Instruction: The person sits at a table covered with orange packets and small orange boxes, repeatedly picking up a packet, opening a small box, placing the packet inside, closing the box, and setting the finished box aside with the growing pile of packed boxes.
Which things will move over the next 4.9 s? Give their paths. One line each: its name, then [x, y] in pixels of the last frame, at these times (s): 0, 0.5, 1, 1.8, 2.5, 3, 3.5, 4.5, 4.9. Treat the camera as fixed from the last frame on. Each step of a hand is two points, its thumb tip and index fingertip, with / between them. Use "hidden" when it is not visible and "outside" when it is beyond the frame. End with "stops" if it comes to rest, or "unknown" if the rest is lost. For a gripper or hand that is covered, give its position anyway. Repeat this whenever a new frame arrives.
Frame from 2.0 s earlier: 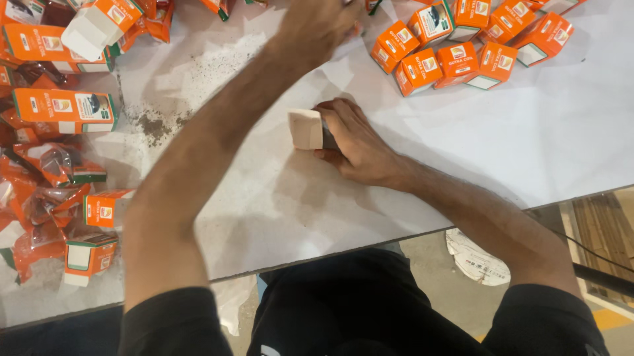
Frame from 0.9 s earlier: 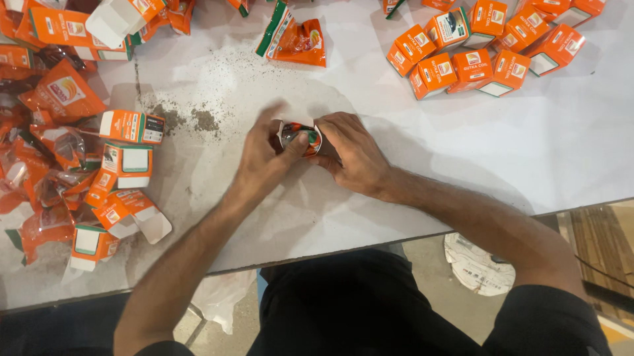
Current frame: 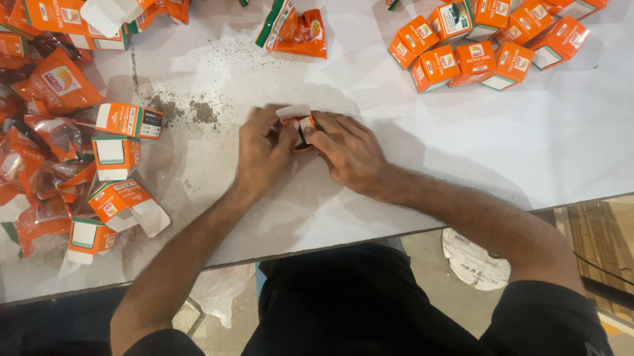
small orange box: [299, 131] [306, 132] [378, 56] [394, 45] stops
small orange box: [129, 121] [129, 121] [129, 121] [321, 112] [313, 135] [301, 127] [299, 126] [310, 133] [350, 78]
orange and green packet: [295, 31] [295, 31] [295, 31] [283, 35] [309, 135] [295, 124] [295, 126] hidden hidden
left hand: [291, 129]/[296, 116] [309, 150]/[302, 139] [179, 113]/[108, 79] [293, 59]/[288, 25] [313, 143]/[308, 128] [295, 126]/[279, 114] [290, 134]/[296, 119] [309, 154]/[303, 141] [210, 116]/[171, 82]
right hand: [318, 150]/[312, 134] [314, 149]/[321, 120] [340, 109]/[348, 66] [323, 140]/[332, 103] [312, 158]/[315, 119] [313, 150]/[315, 104] [316, 151]/[303, 116] [316, 151]/[324, 120] [346, 94]/[341, 53]

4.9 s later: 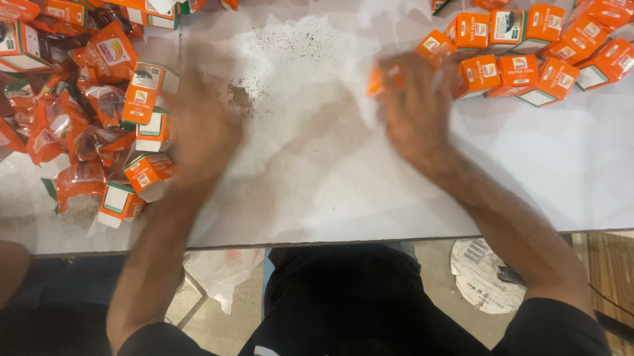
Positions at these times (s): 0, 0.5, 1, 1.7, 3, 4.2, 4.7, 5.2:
small orange box: [386, 79] [436, 11] stops
small orange box: [147, 93] [354, 111] [346, 112] [343, 136] [340, 128] [395, 59] [481, 28] [481, 28]
small orange box: hidden hidden hidden hidden [150, 97] [150, 97] [348, 111] [347, 113]
orange and green packet: hidden hidden [283, 1] [335, 143] [332, 131] hidden hidden hidden
orange and green packet: hidden hidden hidden [301, 14] [301, 14] [301, 14] [301, 14] [300, 56]
left hand: [244, 102]/[213, 65] [323, 35]/[334, 43] outside [334, 152]/[343, 135] [331, 125]/[330, 120] [204, 102]/[141, 63] [321, 76]/[327, 61] [297, 109]/[300, 74]
right hand: [379, 95]/[382, 53] [357, 129]/[360, 86] [343, 140]/[355, 102] [344, 158]/[347, 121] [340, 149]/[341, 127] [391, 83]/[405, 41] [345, 136]/[352, 93] [344, 138]/[358, 96]

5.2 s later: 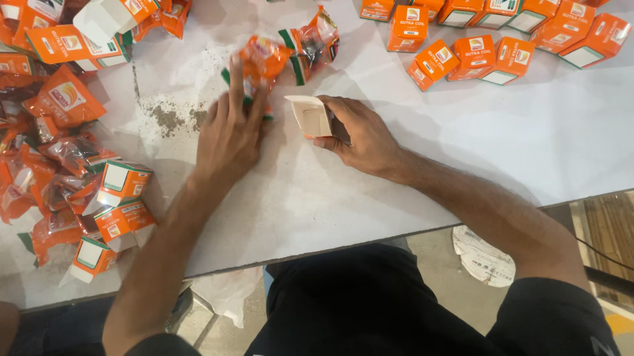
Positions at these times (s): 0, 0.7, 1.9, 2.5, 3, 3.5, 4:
small orange box: [312, 119] [311, 129] [301, 129] [306, 133] [304, 130] [398, 45] [398, 45]
small orange box: [117, 14] [117, 14] [117, 14] [117, 14] [117, 14] [164, 11] [332, 126]
orange and green packet: [256, 69] [250, 160] [301, 132] hidden hidden hidden hidden
left hand: [263, 122]/[258, 87] [258, 180]/[255, 156] [303, 124]/[302, 113] [302, 139]/[307, 117] [322, 167]/[305, 148] [130, 12]/outside [326, 58]/[306, 22]
right hand: [313, 144]/[320, 100] [311, 158]/[317, 119] [315, 151]/[308, 123] [319, 151]/[324, 126] [315, 150]/[319, 106] [319, 127]/[341, 61] [319, 149]/[323, 109]

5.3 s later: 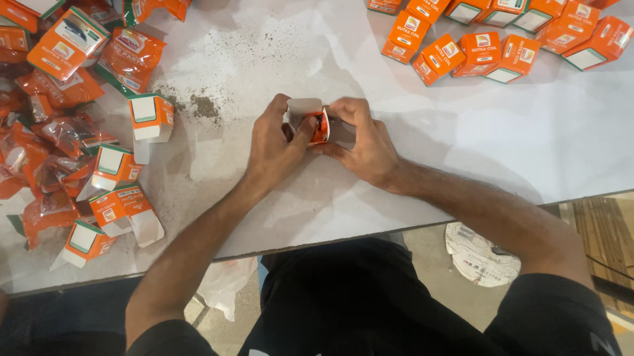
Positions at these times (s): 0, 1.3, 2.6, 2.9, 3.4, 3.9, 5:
small orange box: [308, 123] [315, 127] [402, 19] stops
small orange box: [68, 44] [68, 44] [303, 118] [306, 128] [302, 128] [296, 124] [305, 129]
orange and green packet: hidden hidden [224, 92] [303, 130] [300, 127] [296, 127] hidden
left hand: [309, 120]/[299, 113] [315, 152]/[309, 142] [211, 106]/[212, 78] [299, 158]/[301, 158] [300, 125]/[288, 104] [280, 134]/[295, 111] [308, 154]/[303, 142]
right hand: [316, 151]/[327, 101] [316, 147]/[329, 114] [309, 150]/[314, 110] [315, 151]/[314, 119] [309, 153]/[309, 107] [310, 151]/[300, 119] [306, 152]/[307, 102]

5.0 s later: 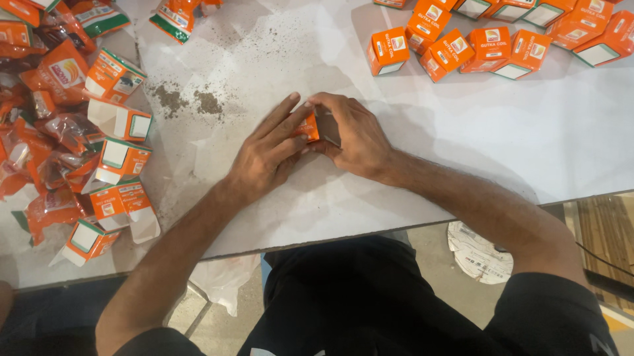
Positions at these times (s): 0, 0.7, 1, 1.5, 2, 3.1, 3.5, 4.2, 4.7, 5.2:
small orange box: [309, 127] [437, 38] stops
small orange box: [121, 121] [282, 97] [324, 97] [311, 113] [310, 122] [309, 126] [308, 122] [386, 32] stops
small orange box: [114, 77] [114, 77] [114, 77] [114, 77] [114, 77] [114, 77] [114, 77] [158, 66] [299, 107] [304, 115]
orange and green packet: [179, 16] [179, 16] [204, 4] [298, 148] [307, 122] hidden hidden hidden hidden hidden
left hand: [312, 152]/[307, 140] [303, 117]/[269, 69] [213, 14]/outside [318, 154]/[304, 146] [306, 120]/[301, 115] [313, 144]/[308, 118] [314, 145]/[304, 133] [189, 75]/[160, 40] [25, 114]/outside outside
right hand: [310, 149]/[312, 99] [302, 148]/[309, 75] [321, 122]/[330, 76] [316, 142]/[314, 103] [316, 145]/[315, 103] [318, 140]/[325, 103] [315, 140]/[321, 98] [318, 123]/[332, 59] [320, 133]/[320, 81] [310, 143]/[316, 82]

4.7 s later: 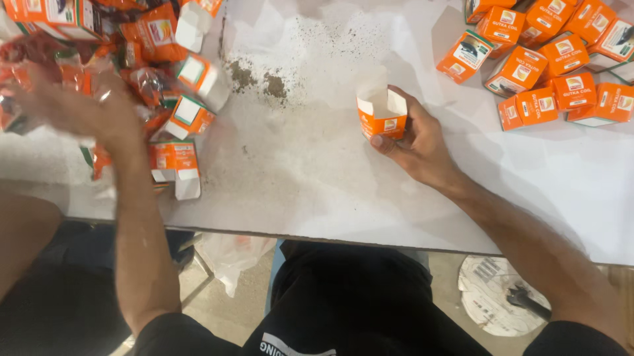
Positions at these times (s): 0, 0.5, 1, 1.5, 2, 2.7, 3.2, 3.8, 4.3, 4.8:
small orange box: [382, 112] [376, 116] [378, 118] [361, 137] [368, 151] [358, 135] [363, 133] [358, 131] [361, 138] [366, 139]
orange and green packet: hidden hidden [256, 48] [231, 40] [363, 147] [355, 137] [358, 137] [351, 134] [357, 139] hidden
left hand: [117, 63]/[37, 45] outside [228, 75]/[222, 46] [242, 48]/[227, 28] [362, 160]/[365, 130] [352, 146]/[347, 131] [368, 138]/[351, 129] [360, 147]/[355, 125] [351, 134]/[358, 115] [359, 152]/[356, 142]
right hand: [375, 141]/[385, 91] [362, 148]/[382, 92] [362, 149]/[388, 92] [357, 165]/[368, 125] [371, 165]/[373, 125] [359, 164]/[373, 119] [360, 160]/[388, 101] [367, 159]/[365, 126] [362, 161]/[369, 147] [362, 156]/[382, 129]

